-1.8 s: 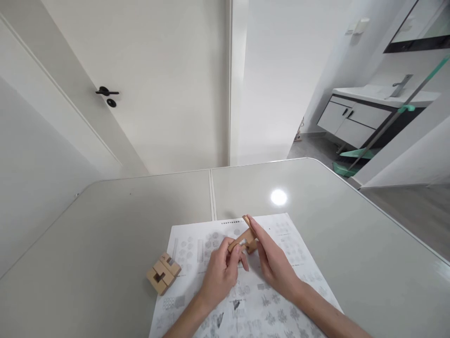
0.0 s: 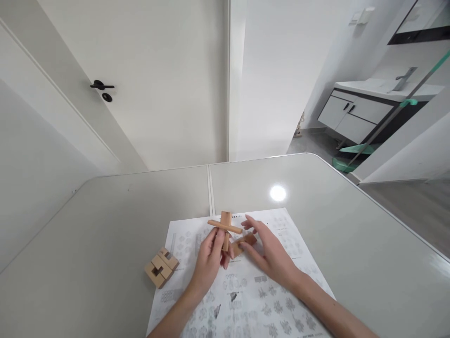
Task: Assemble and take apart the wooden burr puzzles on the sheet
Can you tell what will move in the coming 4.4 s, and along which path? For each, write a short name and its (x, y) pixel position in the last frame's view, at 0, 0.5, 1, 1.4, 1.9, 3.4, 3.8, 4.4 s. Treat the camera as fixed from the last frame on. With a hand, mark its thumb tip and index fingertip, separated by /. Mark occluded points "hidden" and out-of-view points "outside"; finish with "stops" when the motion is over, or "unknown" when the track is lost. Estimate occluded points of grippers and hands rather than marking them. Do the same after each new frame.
brown wooden cross burr puzzle: (226, 227) (223, 225) (223, 225) (222, 224) (223, 224) (239, 235) stops
brown notched wooden puzzle slat: (243, 245) (244, 252) (258, 234) (254, 239) (256, 239) (247, 240) (247, 242) hidden
left hand: (225, 231)/(231, 241) (223, 228)/(230, 233) (223, 229)/(230, 236) (223, 231)/(229, 236) (223, 230)/(230, 237) (241, 254)/(248, 262) (240, 254)/(245, 264) (239, 252)/(248, 254)
right hand: (247, 243)/(244, 218) (240, 255)/(240, 252) (255, 226)/(256, 229) (262, 223)/(256, 223) (267, 222)/(265, 233) (254, 236)/(248, 234) (255, 238)/(249, 242) (256, 237)/(244, 233)

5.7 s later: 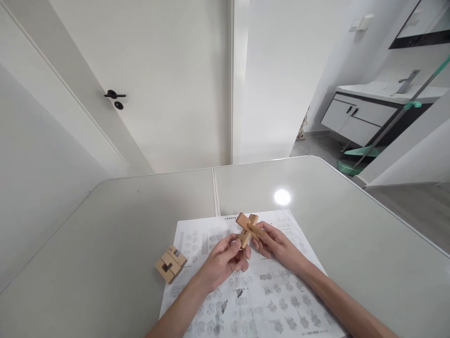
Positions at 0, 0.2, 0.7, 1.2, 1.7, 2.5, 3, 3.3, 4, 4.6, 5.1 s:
brown wooden cross burr puzzle: (248, 228) (247, 230) (266, 207) (283, 208) stops
pale wooden block burr puzzle: (171, 264) (171, 264) (171, 264) (171, 264) (171, 266) (177, 260) (234, 256) (245, 249) (239, 242) (241, 242) (244, 247)
left hand: (241, 240)/(245, 245) (241, 240)/(244, 246) (233, 228)/(249, 235) (243, 237)/(252, 240) (172, 277)/(157, 256) (188, 261)/(172, 245) (246, 268)/(239, 240) (256, 271)/(246, 234) (249, 256)/(240, 228) (249, 255)/(241, 228) (253, 268)/(248, 237)
right hand: (258, 229)/(254, 240) (256, 233)/(251, 244) (271, 215)/(271, 218) (262, 230)/(261, 233) (261, 234)/(261, 237) (264, 239)/(264, 240) (262, 235)/(262, 239) (256, 251)/(252, 232) (259, 239)/(246, 226) (254, 239)/(243, 229) (249, 245)/(255, 245)

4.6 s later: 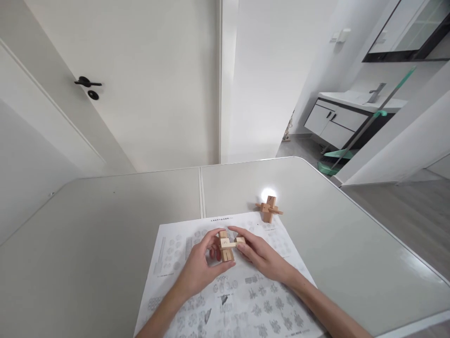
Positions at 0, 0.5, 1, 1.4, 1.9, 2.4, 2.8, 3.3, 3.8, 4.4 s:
pale wooden block burr puzzle: (226, 247) (229, 253) (229, 253) (228, 252) (227, 252) (227, 251) (215, 237) (209, 233) stops
pale notched wooden puzzle bar: hidden hidden hidden hidden hidden hidden (228, 252) (227, 244) (232, 234) (235, 234)
left hand: (234, 261)/(226, 232) (238, 275)/(233, 241) (238, 275)/(233, 242) (237, 272)/(230, 241) (237, 275)/(232, 242) (237, 275)/(232, 242) (225, 250)/(216, 228) (220, 243)/(208, 223) (220, 244)/(207, 223) (217, 248)/(207, 227)
right hand: (239, 244)/(228, 233) (234, 250)/(240, 250) (234, 250)/(239, 249) (234, 248)/(236, 249) (234, 253)/(237, 252) (234, 249)/(237, 251) (230, 258)/(234, 246) (238, 253)/(234, 245) (238, 237)/(233, 238) (239, 241)/(232, 247)

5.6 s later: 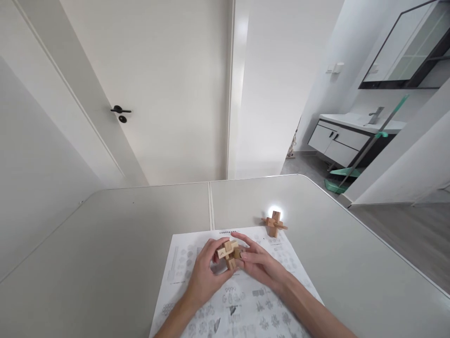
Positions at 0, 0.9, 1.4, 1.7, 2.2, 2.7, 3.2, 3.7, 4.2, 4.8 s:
brown wooden cross burr puzzle: (274, 223) (274, 223) (274, 223) (274, 223) (274, 223) (274, 223) (274, 223) (276, 221) (277, 220) (238, 249)
pale wooden block burr puzzle: (229, 253) (238, 268) (229, 253) (230, 257) (229, 256) (254, 224) stops
left hand: (235, 265)/(230, 242) (239, 290)/(244, 253) (236, 270)/(232, 240) (239, 274)/(234, 243) (238, 273)/(233, 241) (228, 252)/(226, 239) (228, 249)/(227, 243) (227, 249)/(227, 248) (229, 249)/(229, 249) (232, 255)/(237, 251)
right hand: (241, 257)/(231, 236) (243, 281)/(234, 243) (238, 251)/(231, 249) (238, 253)/(242, 266) (237, 249)/(240, 266) (256, 226)/(254, 233) (253, 231)/(256, 240) (269, 220)/(267, 230) (275, 220)/(272, 226) (234, 261)/(244, 276)

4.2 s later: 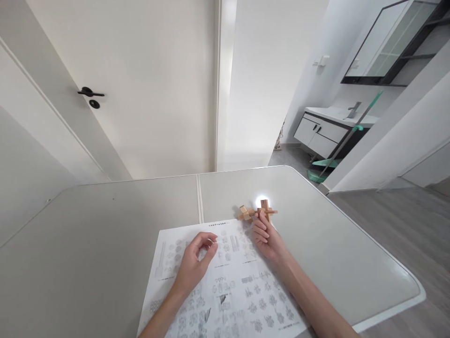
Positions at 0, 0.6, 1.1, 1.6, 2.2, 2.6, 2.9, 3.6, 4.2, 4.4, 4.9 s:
brown wooden cross burr puzzle: (265, 211) (225, 242) (217, 235) (216, 241) (214, 244) (217, 245) (216, 246) (218, 236) (219, 251) (219, 250) (215, 247)
left hand: (218, 243)/(218, 243) (221, 249)/(226, 244) (212, 244)/(215, 244) (229, 262)/(219, 231) (221, 256)/(216, 229) (226, 258)/(219, 232) (226, 258)/(218, 233) (218, 257)/(220, 230) (229, 277)/(221, 232) (228, 274)/(220, 233) (227, 264)/(217, 231)
right hand: (263, 211)/(260, 217) (224, 254)/(234, 268) (221, 249)/(221, 261) (221, 250)/(226, 266) (220, 253)/(223, 269) (219, 255)/(228, 274) (220, 254)/(227, 274) (227, 240)/(228, 258) (227, 248)/(241, 272) (227, 247)/(242, 271) (228, 238)/(235, 254)

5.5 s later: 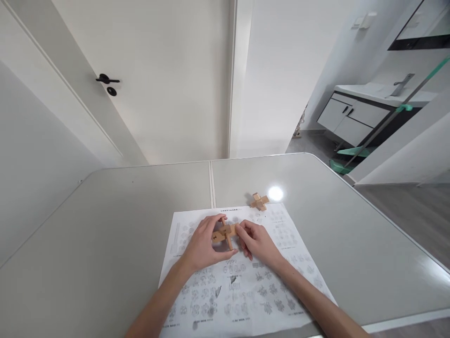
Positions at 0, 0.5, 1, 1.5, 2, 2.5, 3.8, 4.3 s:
brown wooden cross burr puzzle: (225, 234) (227, 234) (227, 234) (231, 231) (220, 222) (212, 217) (223, 226) (216, 221)
brown notched wooden puzzle slat: hidden hidden hidden hidden (241, 226) (236, 235) (238, 239) (238, 239)
left hand: (235, 251)/(229, 219) (238, 252)/(230, 217) (241, 254)/(234, 214) (227, 227)/(228, 232) (220, 219)/(221, 226) (210, 213)/(217, 218) (216, 221)/(226, 234) (207, 215)/(214, 230)
right hand: (236, 225)/(244, 240) (237, 225)/(238, 232) (237, 226)/(234, 229) (228, 251)/(231, 217) (233, 238)/(239, 215) (228, 248)/(231, 223) (232, 249)/(235, 216) (233, 250)/(236, 216)

